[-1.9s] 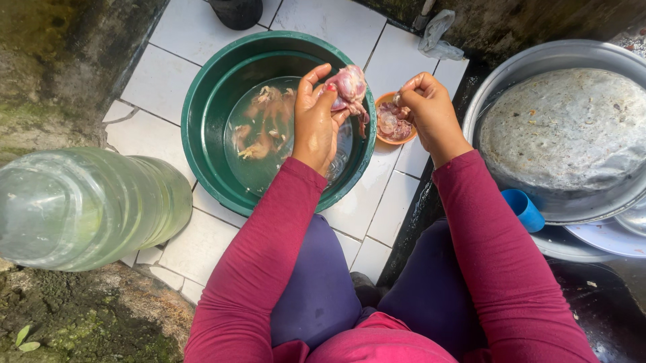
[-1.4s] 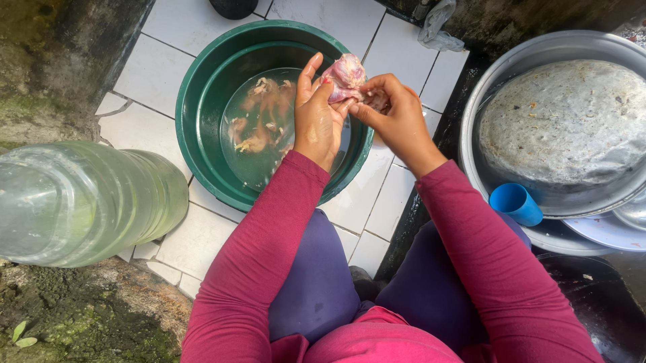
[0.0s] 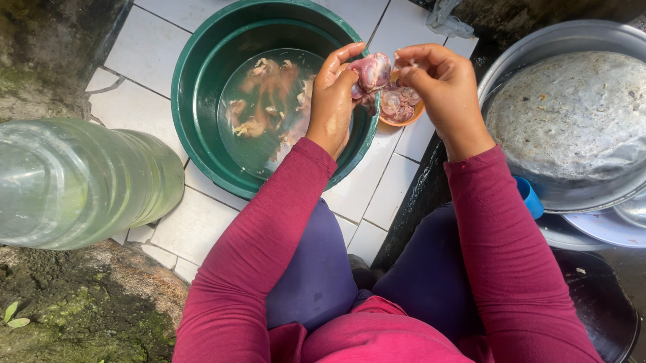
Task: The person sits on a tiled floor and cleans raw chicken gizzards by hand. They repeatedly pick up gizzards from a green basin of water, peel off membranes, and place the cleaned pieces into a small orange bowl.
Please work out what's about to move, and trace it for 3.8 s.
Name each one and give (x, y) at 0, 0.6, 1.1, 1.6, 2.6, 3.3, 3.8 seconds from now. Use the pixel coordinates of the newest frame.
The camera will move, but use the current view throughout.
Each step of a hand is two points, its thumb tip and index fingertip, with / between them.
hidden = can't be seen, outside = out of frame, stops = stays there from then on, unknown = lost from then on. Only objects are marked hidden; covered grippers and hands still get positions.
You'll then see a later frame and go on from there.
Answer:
raw chicken gizzard: hidden hidden hidden hidden hidden (310, 137) (308, 85)
left hand: (355, 72)/(364, 45) (366, 86)/(372, 59) (482, 136)/(492, 114) (578, 269)/(615, 272) (287, 124)/(288, 102) (306, 146)/(306, 134) (296, 59)/(306, 59)
right hand: (404, 70)/(399, 55) (423, 84)/(428, 80) (532, 200)/(540, 198) (533, 297)/(541, 292) (336, 125)/(328, 105) (322, 117)/(337, 124) (320, 95)/(306, 64)

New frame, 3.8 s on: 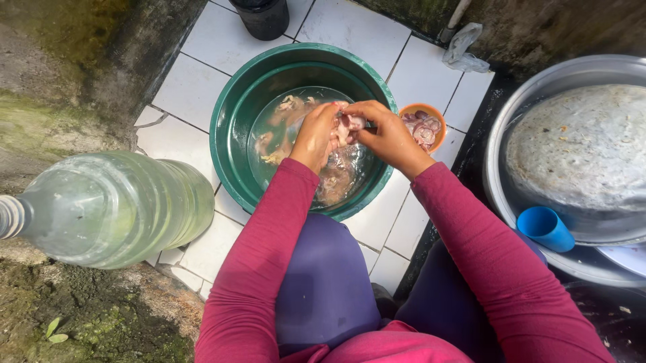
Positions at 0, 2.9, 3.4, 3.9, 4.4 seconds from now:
raw chicken gizzard: (346, 126) (344, 101) (376, 101) (375, 102) (390, 108)
left hand: (336, 105)/(344, 104) (325, 95)/(326, 89) (358, 98)/(355, 93) (372, 101)/(369, 97) (378, 94)/(378, 92)

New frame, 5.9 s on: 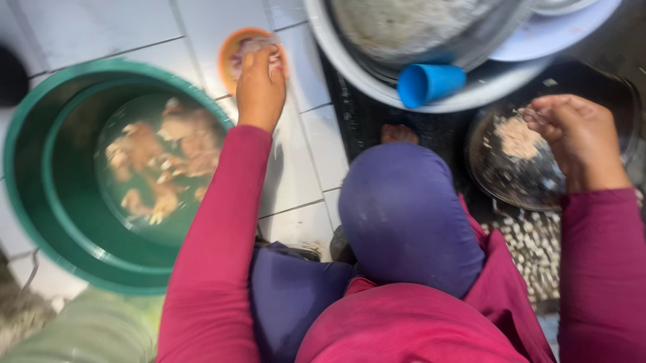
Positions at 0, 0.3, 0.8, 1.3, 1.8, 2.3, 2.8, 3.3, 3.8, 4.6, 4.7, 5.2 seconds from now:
raw chicken gizzard: hidden hidden hidden hidden (227, 163) (137, 171) (134, 158) (123, 164) (152, 177) (95, 178) (107, 179) (124, 168)
left hand: (275, 68)/(274, 46) (418, 86)/(444, 54) (226, 115)/(225, 109) (208, 160)/(208, 158) (230, 172)/(222, 165) (132, 166)/(134, 156) (140, 161)/(132, 149) (126, 165)/(126, 157) (150, 167)/(148, 160) (81, 192)/(66, 188) (92, 188)/(76, 183) (114, 179)/(98, 164)
right hand: (542, 104)/(534, 99) (514, 119)/(519, 113) (347, 88)/(340, 87) (220, 151)/(223, 143) (219, 150)/(216, 147) (149, 173)/(126, 164) (148, 167)/(109, 143) (131, 183)/(112, 163) (155, 174)/(156, 161) (165, 136)/(167, 126) (146, 137)/(151, 127) (138, 136)/(137, 144)

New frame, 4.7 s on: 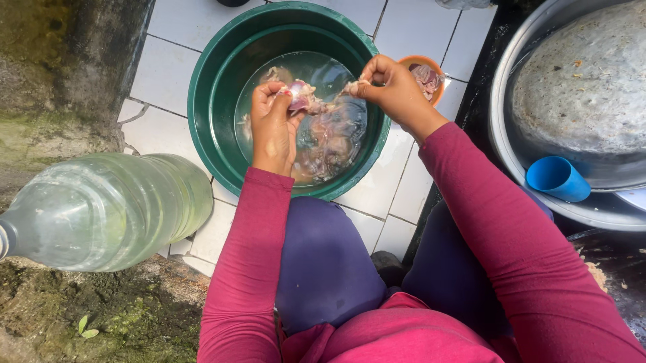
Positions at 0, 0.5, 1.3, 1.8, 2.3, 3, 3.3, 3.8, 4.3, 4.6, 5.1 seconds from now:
raw chicken gizzard: (301, 96) (321, 96) (329, 95) (322, 94) (325, 93) (325, 101) (326, 102) (329, 99) (311, 95) (318, 99) (325, 93)
left hand: (288, 94)/(280, 84) (306, 99)/(304, 81) (325, 96)/(317, 77) (304, 98)/(300, 79) (320, 96)/(321, 74) (309, 100)/(317, 77) (314, 98)/(318, 81) (317, 98)/(320, 84) (290, 99)/(292, 75) (297, 101)/(302, 78) (311, 91)/(308, 79)
right hand: (356, 86)/(364, 81) (355, 82)/(348, 86) (353, 98)/(361, 93) (358, 86)/(351, 75) (342, 92)/(347, 88) (343, 108)/(335, 86) (335, 102)/(334, 90) (342, 85)/(347, 83) (365, 74)/(368, 76) (356, 87)/(344, 76) (349, 88)/(352, 85)

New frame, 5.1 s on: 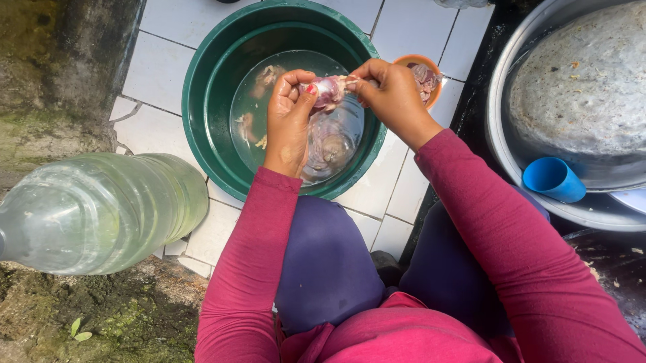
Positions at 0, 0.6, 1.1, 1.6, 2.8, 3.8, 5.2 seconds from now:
raw chicken gizzard: (327, 91) (323, 86) (312, 88) (345, 107) hidden hidden (419, 93)
left hand: (313, 88)/(310, 76) (306, 86)/(301, 73) (296, 90)/(289, 73) (339, 117)/(328, 63) (485, 131)/(511, 103) (402, 127)/(408, 123) (314, 124)/(314, 95)
right hand: (352, 85)/(354, 83) (347, 101)/(347, 83) (374, 79)/(378, 78) (344, 105)/(345, 92) (571, 207)/(565, 197) (450, 134)/(451, 136) (322, 123)/(315, 102)

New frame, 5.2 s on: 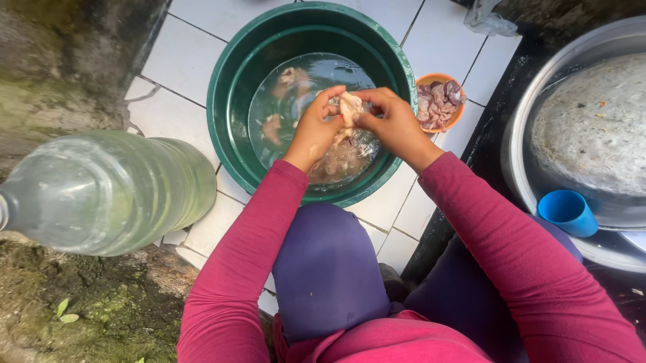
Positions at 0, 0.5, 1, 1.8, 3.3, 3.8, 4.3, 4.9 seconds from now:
raw chicken gizzard: (349, 109) (364, 109) (371, 122) (376, 123) (373, 124) (378, 124) (377, 111) (382, 102)
left hand: (346, 119)/(348, 90) (364, 112)/(361, 94) (359, 114)/(365, 99) (373, 109)/(375, 106) (369, 122)/(378, 94) (372, 125)/(377, 94) (369, 112)/(373, 98) (365, 105)/(362, 94)
right hand: (356, 118)/(352, 96) (384, 119)/(376, 88) (376, 142)/(372, 110) (380, 124)/(383, 120) (376, 129)/(387, 117) (387, 118)/(403, 113) (405, 102)/(413, 102) (424, 94)/(415, 103)

